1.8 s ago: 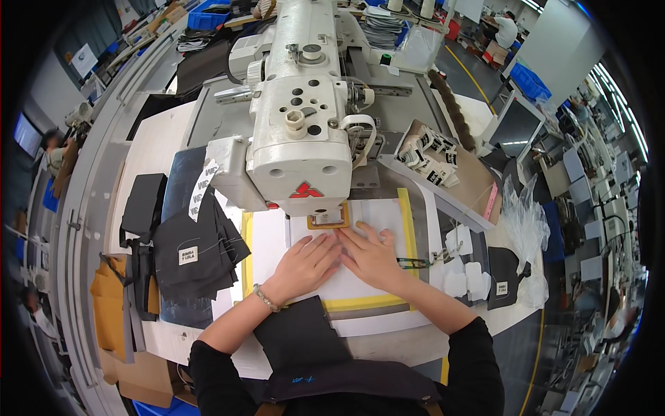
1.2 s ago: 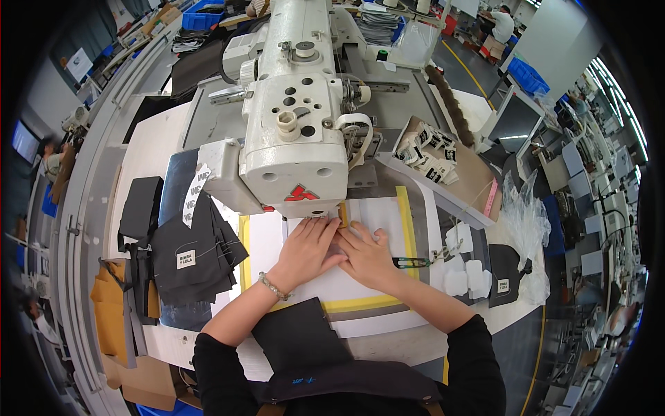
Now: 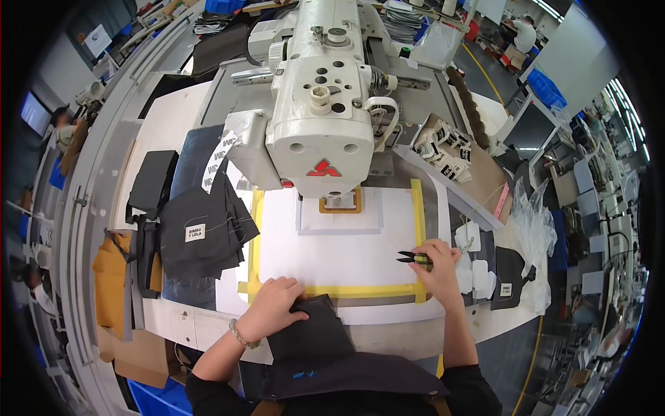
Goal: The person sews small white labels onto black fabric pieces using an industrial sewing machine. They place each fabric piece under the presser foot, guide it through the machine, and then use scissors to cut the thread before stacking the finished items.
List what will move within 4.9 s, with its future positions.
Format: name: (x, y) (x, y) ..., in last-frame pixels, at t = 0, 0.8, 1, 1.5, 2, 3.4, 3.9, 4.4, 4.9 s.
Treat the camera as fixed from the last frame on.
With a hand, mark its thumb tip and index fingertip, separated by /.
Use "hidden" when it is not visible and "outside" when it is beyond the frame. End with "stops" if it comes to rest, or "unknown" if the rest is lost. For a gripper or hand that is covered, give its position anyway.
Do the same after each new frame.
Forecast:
green and black thread snips: (417, 258) (430, 243) (430, 242) (437, 242) stops
stack of black fabric pieces: (311, 333) (349, 294) (350, 293) (347, 288) stops
black fabric piece: hidden hidden hidden (345, 291) (362, 276) (377, 207) (340, 208) stops
left hand: (307, 315)/(300, 297) (354, 270)/(355, 258) (352, 271)/(351, 265) (347, 272)/(349, 269) (352, 283)/(366, 282) (335, 238)/(344, 231) (309, 232)/(310, 220) (307, 241)/(302, 227) (306, 241)/(302, 230)
right hand: (412, 269)/(415, 255) (420, 250)/(427, 237) (420, 248)/(427, 235) (392, 267)/(395, 254) (376, 315)/(365, 301) (395, 220)/(402, 179) (370, 229)/(365, 221) stops

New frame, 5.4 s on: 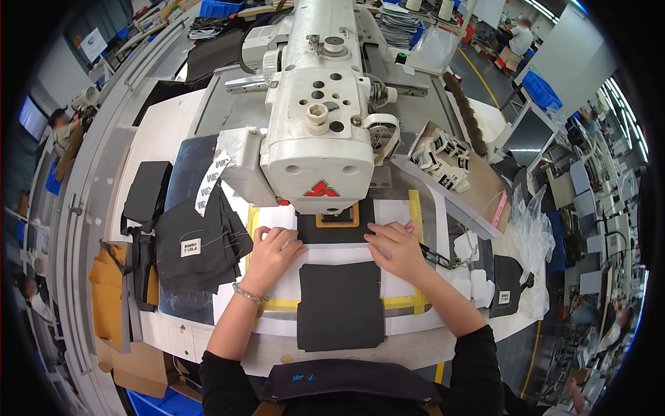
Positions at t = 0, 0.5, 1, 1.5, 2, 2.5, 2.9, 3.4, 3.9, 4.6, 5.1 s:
small white printed label: hidden hidden hidden hidden hidden hidden hidden hidden hidden (432, 173) (338, 235)
left hand: (302, 251)/(299, 246) (300, 253)/(301, 242) (300, 254)/(301, 241) (300, 254)/(307, 244) (299, 254)/(307, 240) (298, 255)/(297, 246) (299, 254)/(296, 249) (295, 253)/(295, 248) (291, 251)/(292, 245) (304, 264)/(300, 250) (327, 240)/(328, 230)
right hand: (372, 249)/(369, 238) (371, 249)/(372, 228) (365, 247)/(368, 222) (369, 258)/(367, 239) (372, 246)/(369, 229) (376, 258)/(371, 242) (383, 255)/(376, 247) (377, 262)/(373, 253) (445, 231)/(446, 222) (433, 179)/(434, 175) (346, 234)/(344, 227)

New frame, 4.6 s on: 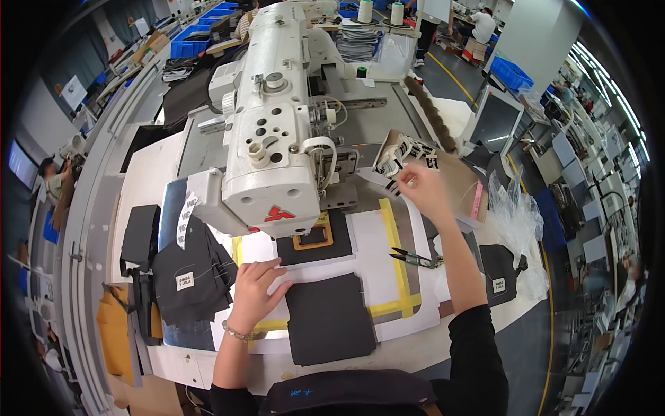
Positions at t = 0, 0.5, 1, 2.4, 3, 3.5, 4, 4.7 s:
small white printed label: (399, 179) (316, 253) (310, 238) (308, 239) (309, 240) (308, 240) (307, 239) hidden
left hand: (289, 285)/(283, 272) (307, 259)/(307, 250) (303, 257)/(306, 251) (300, 259)/(294, 236) (303, 260)/(291, 232) (301, 260)/(291, 234) (292, 253)/(292, 235) (283, 244)/(283, 233)
right hand: (400, 184)/(402, 181) (323, 250)/(321, 245) (322, 246)/(321, 240) (322, 260)/(314, 236) (327, 256)/(312, 240) (329, 258)/(313, 242) (330, 256)/(315, 243) (327, 244)/(313, 231)

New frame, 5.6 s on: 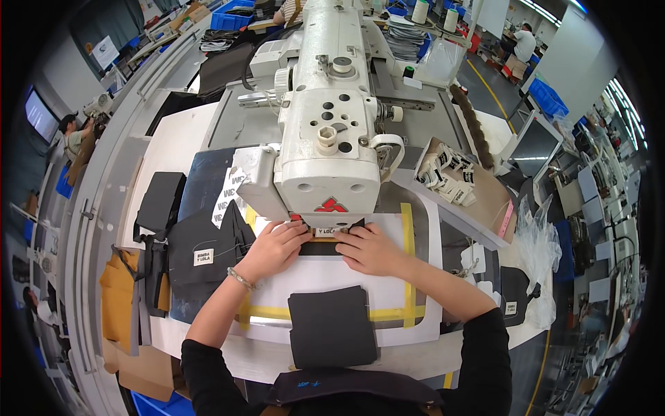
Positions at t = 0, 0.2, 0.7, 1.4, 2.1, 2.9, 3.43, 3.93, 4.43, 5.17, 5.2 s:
green and black thread snips: (440, 274) (440, 274) (440, 274) (440, 274) (440, 274) (440, 274) (440, 274) (440, 274) (433, 279) (353, 255) (352, 254)
black fabric piece: (324, 239) (326, 239) (333, 243) (332, 243) (333, 231) (332, 230) (345, 232) (340, 286) (321, 296) (313, 304) (312, 304)
small white printed label: (325, 232) (327, 231) (336, 234) (333, 235) (333, 231) (334, 226) (345, 228) (341, 291) (330, 303) (327, 310) (327, 310)
left hand: (298, 246)/(309, 234) (307, 250)/(320, 235) (317, 248)/(332, 238) (320, 246)/(333, 236) (306, 234)/(309, 229) (297, 246)/(299, 221) (318, 246)/(320, 238) (302, 312)/(311, 304) (312, 339)/(324, 331) (326, 349)/(336, 343) (326, 349)/(335, 344)
right hand: (346, 259)/(341, 251) (347, 258)/(344, 251) (349, 255)/(346, 245) (347, 256)/(344, 247) (361, 264)/(359, 255) (373, 244)/(372, 241) (378, 248)/(375, 245) (377, 311)/(373, 306) (429, 286)/(434, 278) (360, 256)/(346, 246) (359, 254)/(345, 246)

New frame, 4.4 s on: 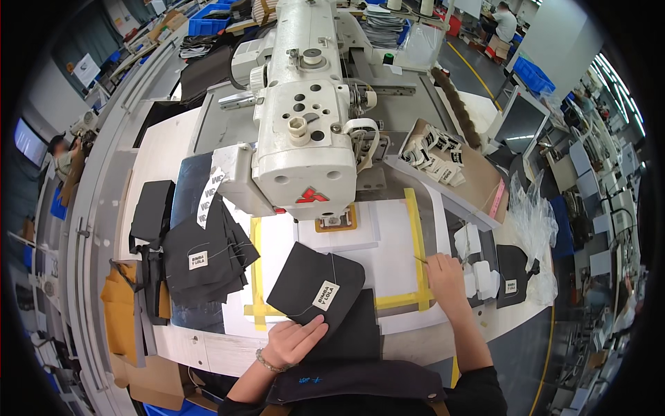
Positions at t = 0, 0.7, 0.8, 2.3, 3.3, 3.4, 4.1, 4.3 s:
green and black thread snips: (425, 262) (340, 244) (339, 244) (407, 267) (409, 272) (409, 272) (409, 272) hidden
black fabric piece: (316, 289) (309, 297) (309, 297) (201, 267) stops
small white printed label: (325, 295) (323, 302) (323, 302) (201, 280) stops
left hand: (311, 333)/(322, 324) (326, 341)/(335, 335) (326, 341)/(335, 335) (180, 286)/(174, 283) (310, 268)/(311, 266) (311, 269)/(313, 267) (314, 272)/(317, 269) (363, 280)/(363, 260)
right hand: (425, 270)/(429, 261) (351, 245)/(336, 236) (351, 244)/(335, 237) (401, 273)/(402, 253) (469, 244)/(472, 240) (468, 243)/(471, 241) (478, 240)/(478, 237) (394, 269)/(397, 263)

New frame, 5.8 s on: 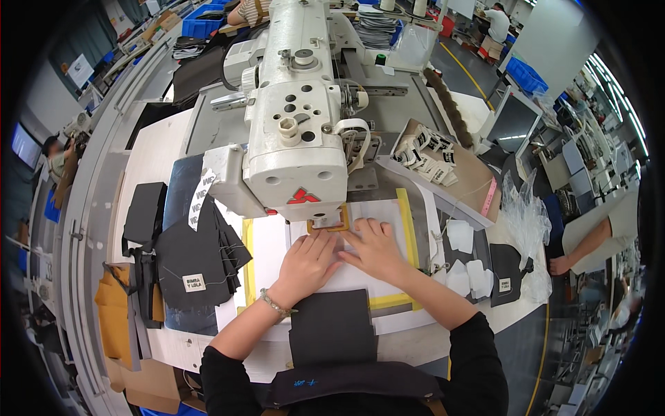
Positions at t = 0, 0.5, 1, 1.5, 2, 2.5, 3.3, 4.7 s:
black fabric piece: hidden hidden (332, 326) (333, 327) (335, 320) (391, 244) (341, 224) (327, 227)
thin white backing patch: (332, 238) (325, 220) (327, 220) (327, 220) (327, 220) (327, 220) hidden hidden
left hand: (338, 263)/(333, 237) (353, 256)/(340, 218) (335, 268)/(339, 255) (332, 304)/(334, 301) (326, 295)/(333, 289) (352, 271)/(365, 256) (302, 251)/(308, 243) (296, 257)/(292, 251)
right hand: (342, 254)/(346, 233) (344, 254)/(349, 238) (389, 278)/(395, 259) (400, 276)/(405, 268) (368, 330)/(358, 316) (401, 265)/(412, 227) (370, 235)/(364, 216) (363, 250)/(362, 240)

